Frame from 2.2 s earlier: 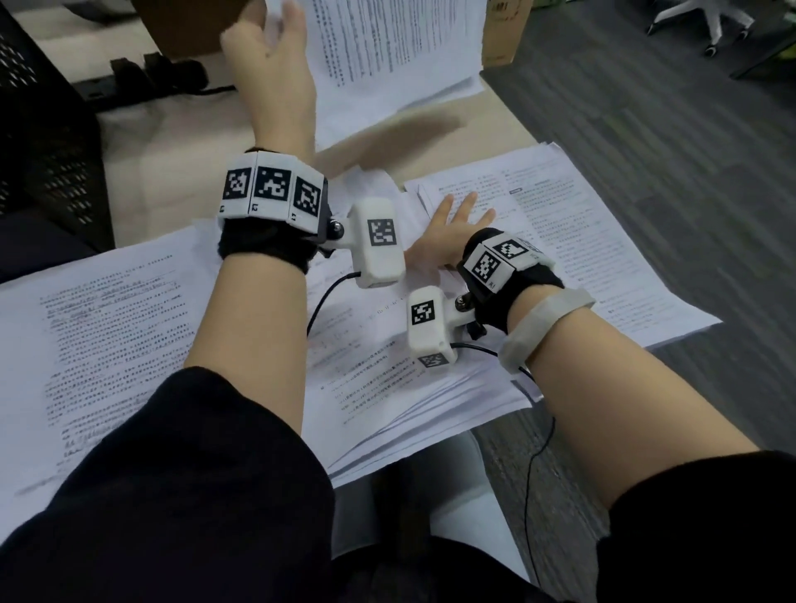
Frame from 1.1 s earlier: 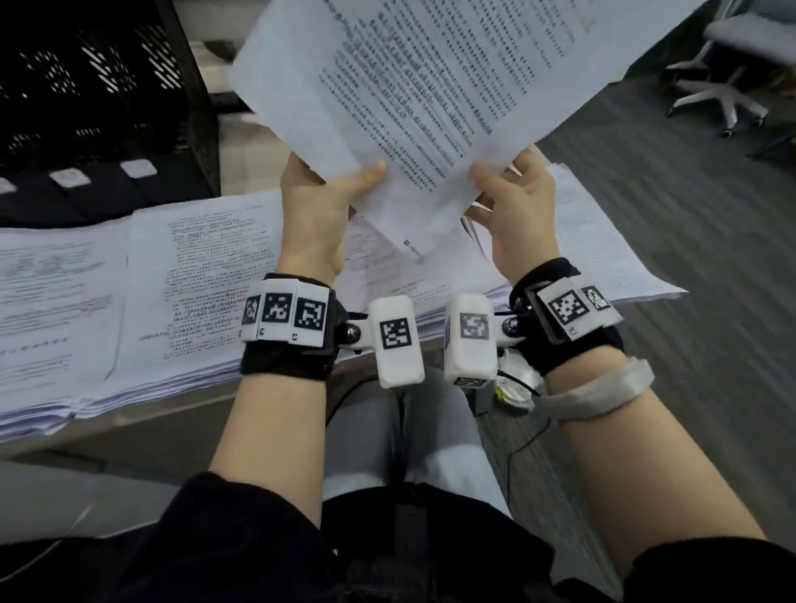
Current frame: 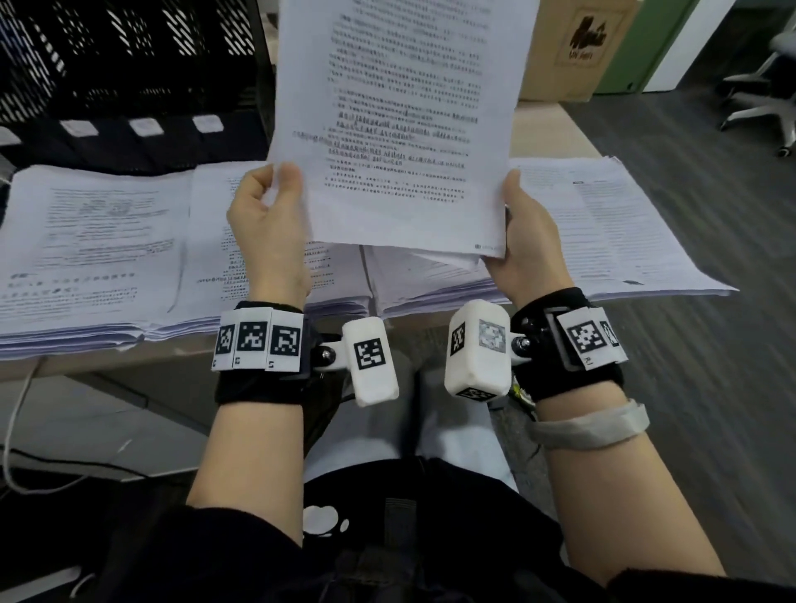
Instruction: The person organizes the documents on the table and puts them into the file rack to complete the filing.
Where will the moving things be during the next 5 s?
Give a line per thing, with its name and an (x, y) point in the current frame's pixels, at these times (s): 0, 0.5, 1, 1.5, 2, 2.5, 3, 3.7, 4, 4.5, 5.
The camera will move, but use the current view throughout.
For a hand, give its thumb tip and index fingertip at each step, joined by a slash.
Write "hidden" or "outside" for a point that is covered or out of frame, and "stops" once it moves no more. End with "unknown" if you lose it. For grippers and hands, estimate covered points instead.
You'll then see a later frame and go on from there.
single-column printed sheet with handwriting: (400, 106) (293, 92) (244, 211) (250, 230) (292, 231) (294, 228) (275, 228) hidden hidden hidden hidden
two-column printed sheet with dark oval: (448, 257) (372, 243) (421, 218) (503, 125) (496, 115) (504, 131) (490, 142) (515, 178) (555, 192) (615, 217) hidden
left hand: (294, 163)/(298, 171) (206, 181)/(215, 187) (128, 245)/(131, 236) (148, 248)/(124, 223) (344, 282)/(326, 245) (387, 289)/(363, 268) (289, 267)/(308, 259) (415, 217)/(418, 231) (501, 222)/(519, 227) (595, 253)/(579, 266) (527, 228)/(501, 212)
right hand: (506, 173)/(474, 174) (385, 225)/(389, 194) (446, 276)/(450, 249) (519, 227)/(525, 227) (534, 218)/(537, 203) (540, 238)/(540, 218) (527, 247)/(526, 228) (596, 244)/(606, 228) (676, 250)/(661, 258) (666, 267)/(657, 275) (649, 289)/(658, 266)

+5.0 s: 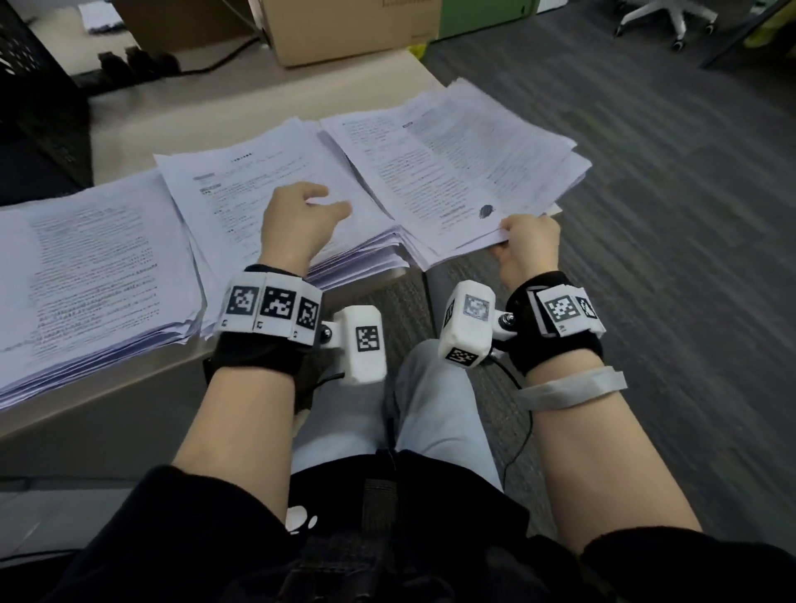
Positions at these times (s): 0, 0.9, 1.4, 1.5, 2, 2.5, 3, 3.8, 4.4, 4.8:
stack of two-column printed papers: (454, 168) (163, 130) outside outside outside (9, 173) (30, 172) (19, 157) outside outside
left hand: (352, 198)/(331, 186) (2, 157)/outside outside outside outside outside outside outside outside outside
right hand: (501, 228)/(507, 202) (325, 142)/(314, 124) (186, 146)/(181, 132) (167, 129)/(173, 118) (161, 160)/(171, 156) (161, 168)/(165, 165) (182, 188)/(169, 186) (164, 187)/(171, 190) (45, 90)/(44, 84) outside

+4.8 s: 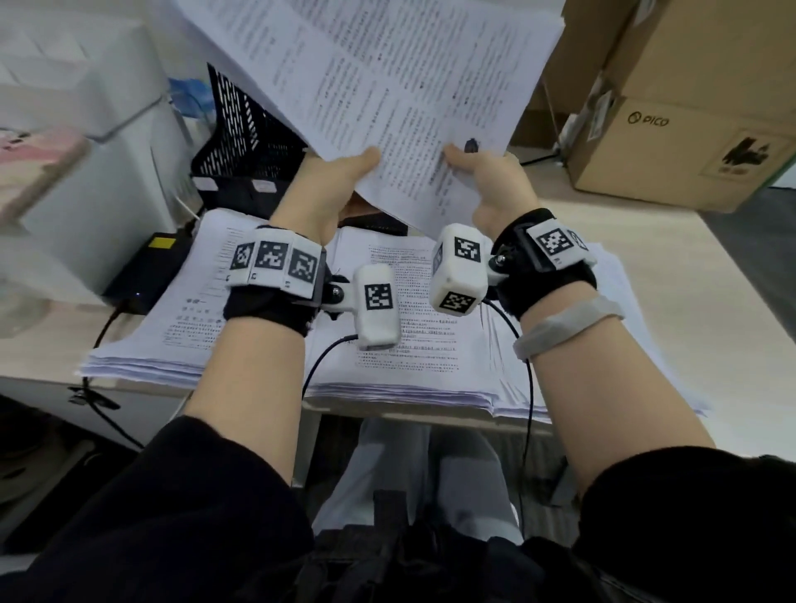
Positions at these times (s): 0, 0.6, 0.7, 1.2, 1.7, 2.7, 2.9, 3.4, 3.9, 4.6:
stack of two-column printed papers: (392, 81) (358, 77) (367, 78) (414, 96) (415, 112) (409, 132) stops
stack of sparsely printed worksheets: (585, 323) (585, 323) (585, 323) (585, 323) (585, 323) (585, 323) (585, 323) (582, 325) (643, 308) (481, 201)
left hand: (377, 150)/(369, 138) (315, 93)/(316, 72) (324, 99)/(330, 79) (371, 138)/(365, 127) (405, 169)/(388, 142) (554, 389)/(549, 340) (562, 441)/(578, 379) (620, 408)/(603, 438) (608, 362)/(605, 344) (356, 186)/(337, 190)
right hand: (439, 152)/(446, 149) (420, 171)/(410, 161) (415, 177)/(406, 167) (419, 187)/(407, 171) (422, 190)/(408, 178) (631, 315)/(615, 319) (671, 360)/(652, 379) (657, 375)/(624, 390) (693, 405)/(691, 371) (587, 276)/(601, 275)

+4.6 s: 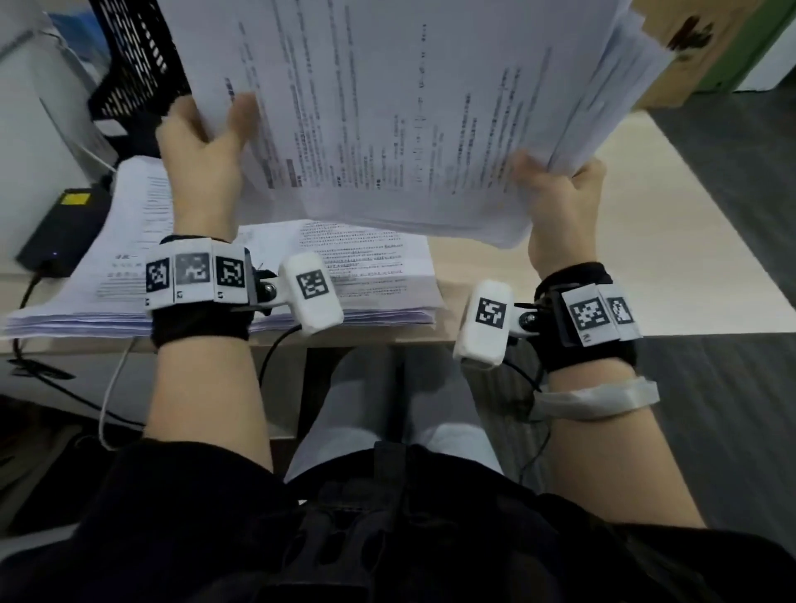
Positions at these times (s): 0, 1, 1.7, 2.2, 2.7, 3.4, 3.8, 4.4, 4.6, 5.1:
stack of sparsely printed worksheets: (404, 106) (379, 147) (378, 154) (324, 81) (219, 25) outside outside (255, 9) (257, 15) (255, 56)
left hand: (250, 91)/(236, 103) (284, 149)/(263, 136) (308, 219)/(297, 202) (207, 93)/(175, 75) (92, 42)/(64, 41) outside (175, 24)/(175, 18) (238, 64)/(234, 77) (254, 88)/(241, 85) (265, 94)/(243, 69)
right hand: (511, 167)/(518, 158) (469, 156)/(494, 187) (452, 211)/(453, 202) (422, 119)/(427, 116) (332, 91)/(346, 84) (288, 45)/(286, 54) (319, 101)/(329, 105) (324, 106)/(334, 106) (321, 105)/(331, 108) (348, 96)/(337, 84)

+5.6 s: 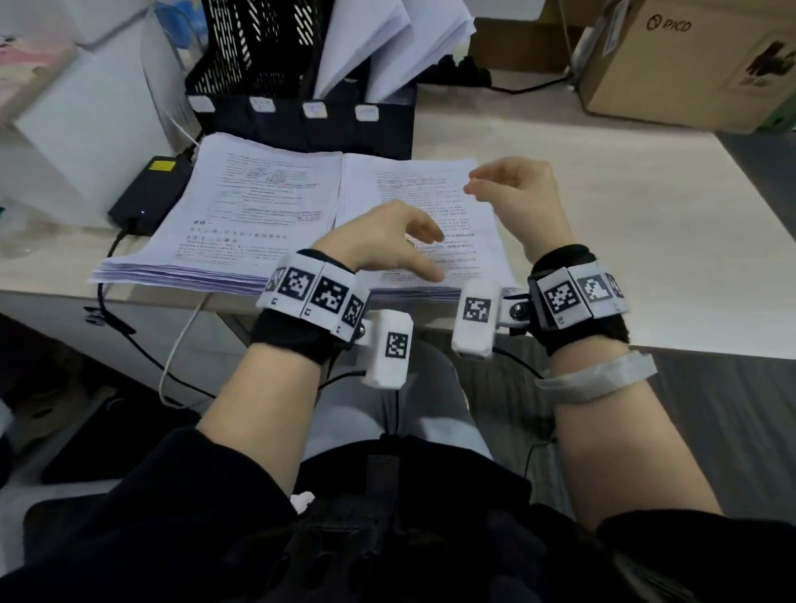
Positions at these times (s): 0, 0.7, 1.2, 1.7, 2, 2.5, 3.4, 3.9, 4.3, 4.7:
stack of single-column printed papers: (423, 218) (427, 217) (471, 232) (474, 148) (463, 177) (464, 170) (463, 161) (408, 83) (340, 3) outside
left hand: (445, 275)/(441, 238) (464, 264)/(477, 272) (501, 286)/(502, 251) (369, 157)/(329, 127) (360, 176)/(358, 150) (373, 179)/(362, 149) (377, 207)/(375, 183) (286, 84)/(260, 67) (313, 58)/(315, 66) outside
right hand: (468, 185)/(466, 178) (485, 230)/(472, 262) (546, 280)/(531, 262) (583, 206)/(594, 214) (562, 203)/(569, 191) (556, 197)/(555, 215) (542, 216)/(548, 212) (485, 150)/(490, 150) (386, 69)/(397, 63) (397, 72)/(397, 70)

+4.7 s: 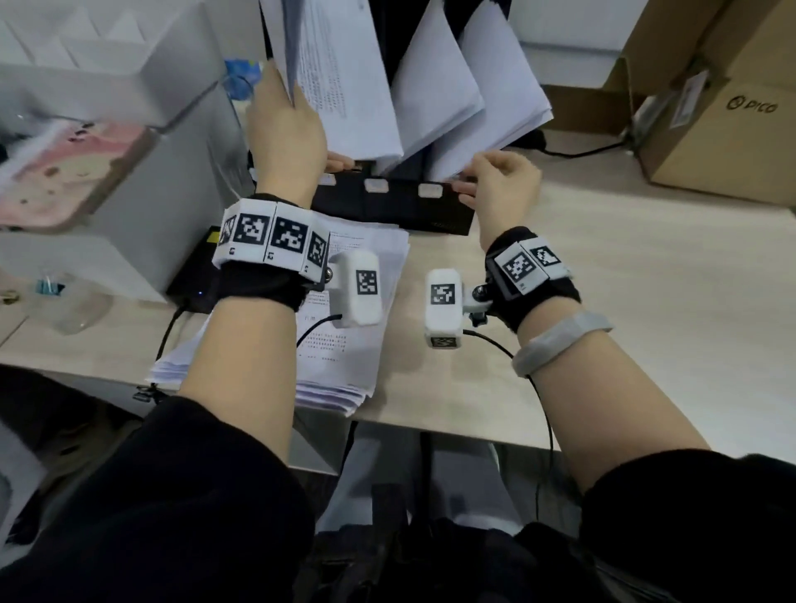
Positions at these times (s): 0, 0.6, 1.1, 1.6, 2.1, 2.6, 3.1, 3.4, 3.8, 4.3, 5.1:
stack of single-column printed papers: (338, 75) (350, 73) (371, 84) (367, 85) (355, 110) (355, 110) (355, 110) (355, 110) (355, 110) (355, 110) hidden
stack of printed papers with table: (317, 317) (317, 317) (317, 317) (317, 317) (317, 317) (317, 317) (303, 327) (319, 324) (356, 330) (377, 351) (457, 302)
left hand: (285, 77)/(283, 75) (310, 91)/(314, 71) (333, 128)/(326, 126) (348, 127)/(343, 148) (351, 173)/(332, 132) (292, 296)/(267, 271) (275, 352)/(231, 336) (280, 357)/(245, 343) (335, 354)/(298, 348) (317, 366)/(273, 345) (330, 256)/(282, 245)
right hand: (473, 162)/(473, 160) (469, 182)/(464, 189) (474, 182)/(473, 181) (474, 180)/(473, 177) (474, 199)/(486, 204) (417, 297)/(412, 292) (374, 345)/(365, 346) (379, 335)/(370, 332) (382, 347)/(385, 328) (433, 381)/(431, 351) (587, 311)/(625, 360)

